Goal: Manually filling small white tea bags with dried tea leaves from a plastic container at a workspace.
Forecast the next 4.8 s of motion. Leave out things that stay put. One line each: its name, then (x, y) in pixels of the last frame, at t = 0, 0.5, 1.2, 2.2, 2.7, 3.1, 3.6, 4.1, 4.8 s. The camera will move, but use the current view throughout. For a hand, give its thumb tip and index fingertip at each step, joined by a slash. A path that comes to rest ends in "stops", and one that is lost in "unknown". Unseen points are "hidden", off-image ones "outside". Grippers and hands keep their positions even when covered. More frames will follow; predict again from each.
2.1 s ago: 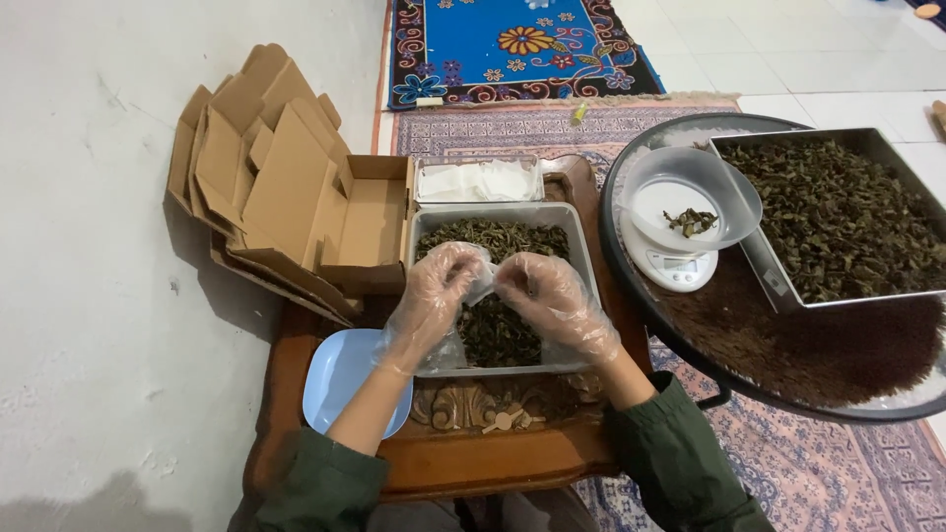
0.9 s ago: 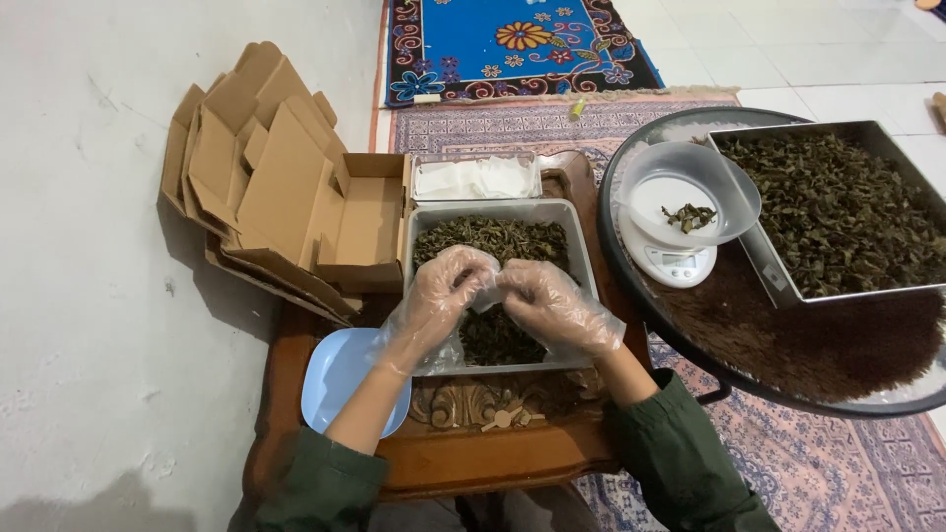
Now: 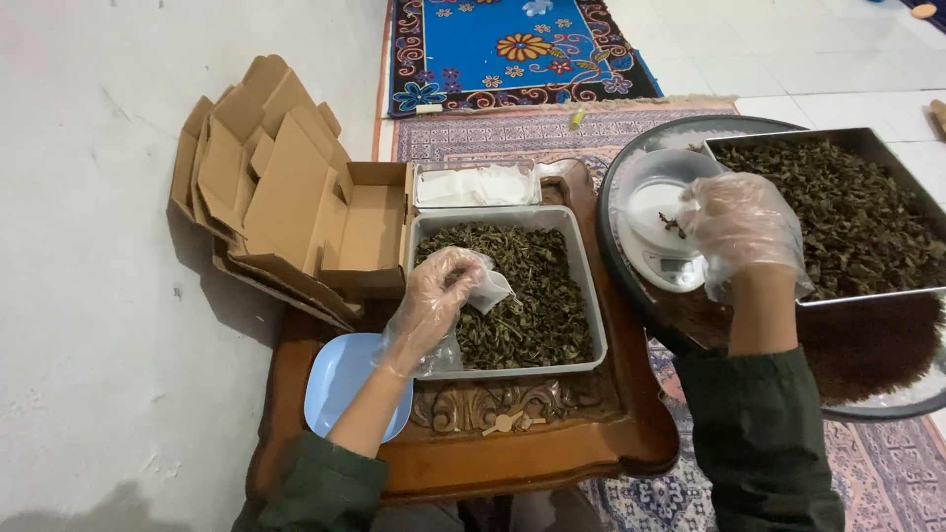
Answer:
right hand: (684, 216)/(689, 210) (716, 170)/(726, 192) (503, 281)/(508, 279) (501, 297)/(491, 295) (504, 301)/(495, 296) (495, 304)/(494, 289) (502, 303)/(496, 305) (495, 299)/(494, 311) (497, 310)/(506, 314)

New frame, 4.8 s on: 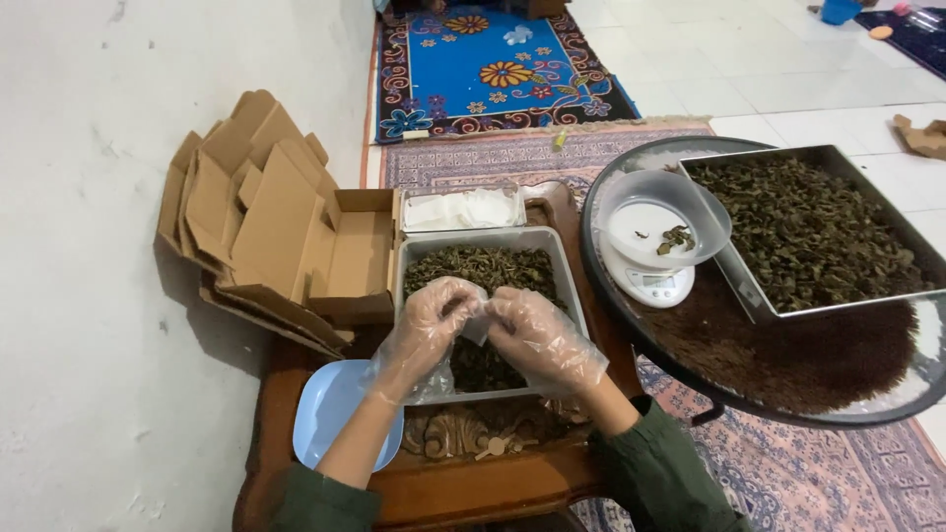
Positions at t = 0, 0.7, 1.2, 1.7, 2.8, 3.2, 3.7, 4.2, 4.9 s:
right hand: (483, 328)/(492, 331) (653, 231)/(646, 225) (649, 227)/(655, 231) (505, 297)/(501, 296) (571, 234)/(583, 239) (674, 254)/(690, 241) (676, 207)/(673, 224) (613, 209)/(610, 210) (489, 305)/(483, 295)

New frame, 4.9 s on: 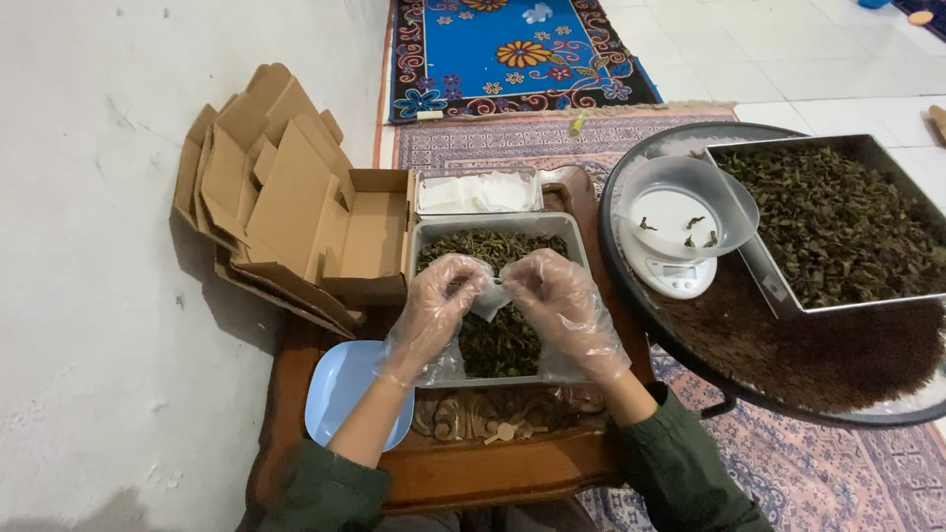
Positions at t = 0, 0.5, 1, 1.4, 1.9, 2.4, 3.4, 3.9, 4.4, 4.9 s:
right hand: (507, 290)/(501, 281) (502, 300)/(502, 282) (503, 305)/(499, 291) (507, 310)/(506, 313) (554, 283)/(541, 279) (708, 232)/(691, 211) (511, 276)/(510, 268) (503, 280)/(501, 283) (503, 291)/(491, 286) (503, 300)/(491, 293)

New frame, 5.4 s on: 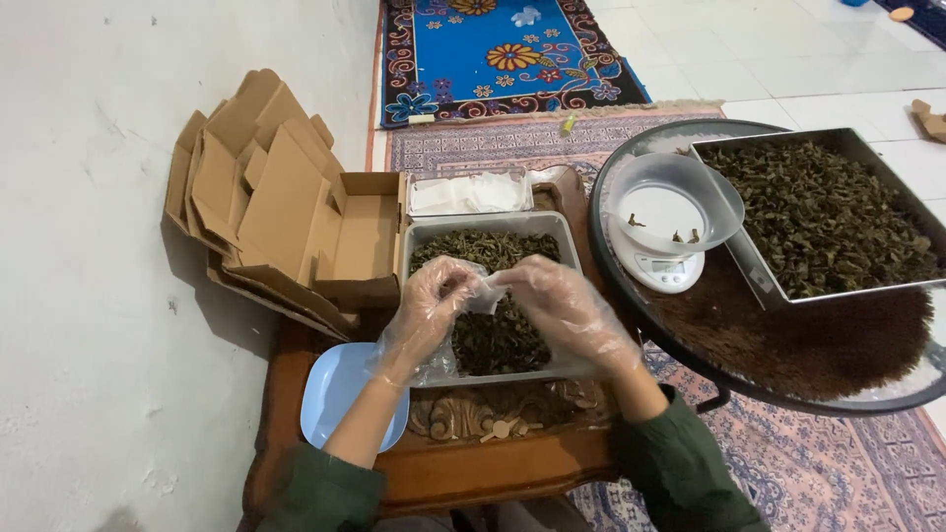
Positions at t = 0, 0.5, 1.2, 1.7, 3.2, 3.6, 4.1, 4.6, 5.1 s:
right hand: (514, 291)/(496, 285) (670, 213)/(688, 212) (682, 237)/(674, 229) (556, 246)/(548, 233) (497, 280)/(496, 261) (503, 267)/(506, 252) (490, 290)/(490, 274) (500, 294)/(488, 287) (501, 305)/(484, 303)

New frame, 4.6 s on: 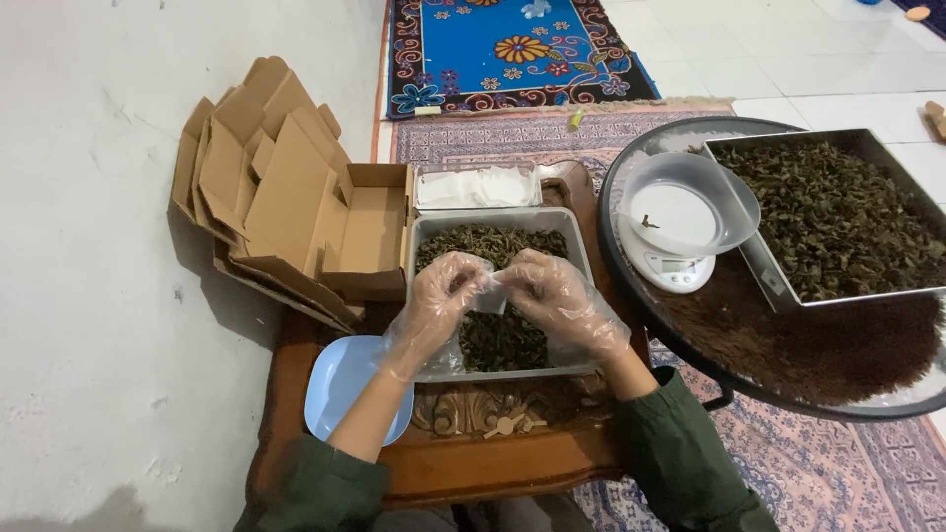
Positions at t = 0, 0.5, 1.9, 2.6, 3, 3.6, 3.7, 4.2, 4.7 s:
right hand: (511, 291)/(499, 284) (511, 303)/(494, 300) (601, 213)/(599, 203) (504, 277)/(497, 273) (501, 283)/(492, 271) (493, 297)/(492, 285) (490, 301)/(491, 282) (489, 302)/(493, 285) (489, 304)/(495, 291)

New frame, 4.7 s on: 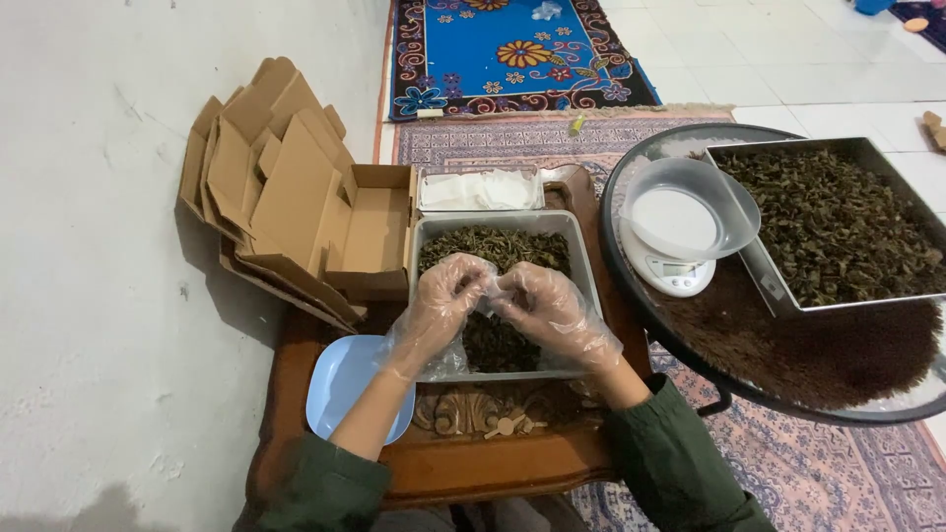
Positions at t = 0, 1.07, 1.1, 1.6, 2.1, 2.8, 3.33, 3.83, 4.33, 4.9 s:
small white tea bag: (489, 293) (491, 281) (491, 281) (487, 264) (381, 201) (403, 208) (400, 191) stops
left hand: (492, 278)/(491, 280) (501, 296)/(499, 281) (500, 299)/(499, 283) (483, 266)/(477, 260) (378, 183)/(376, 181) (388, 226)/(396, 219) (395, 204)/(399, 200) (518, 313)/(508, 265) (477, 293)/(484, 283) (514, 316)/(499, 258)
right hand: (493, 303)/(499, 290) (504, 287)/(513, 287) (503, 287)/(513, 287) (515, 278)/(514, 263) (519, 277)/(507, 268) (516, 280)/(505, 279) (509, 290)/(501, 285) (512, 331)/(499, 298) (522, 278)/(519, 259) (541, 325)/(524, 287)

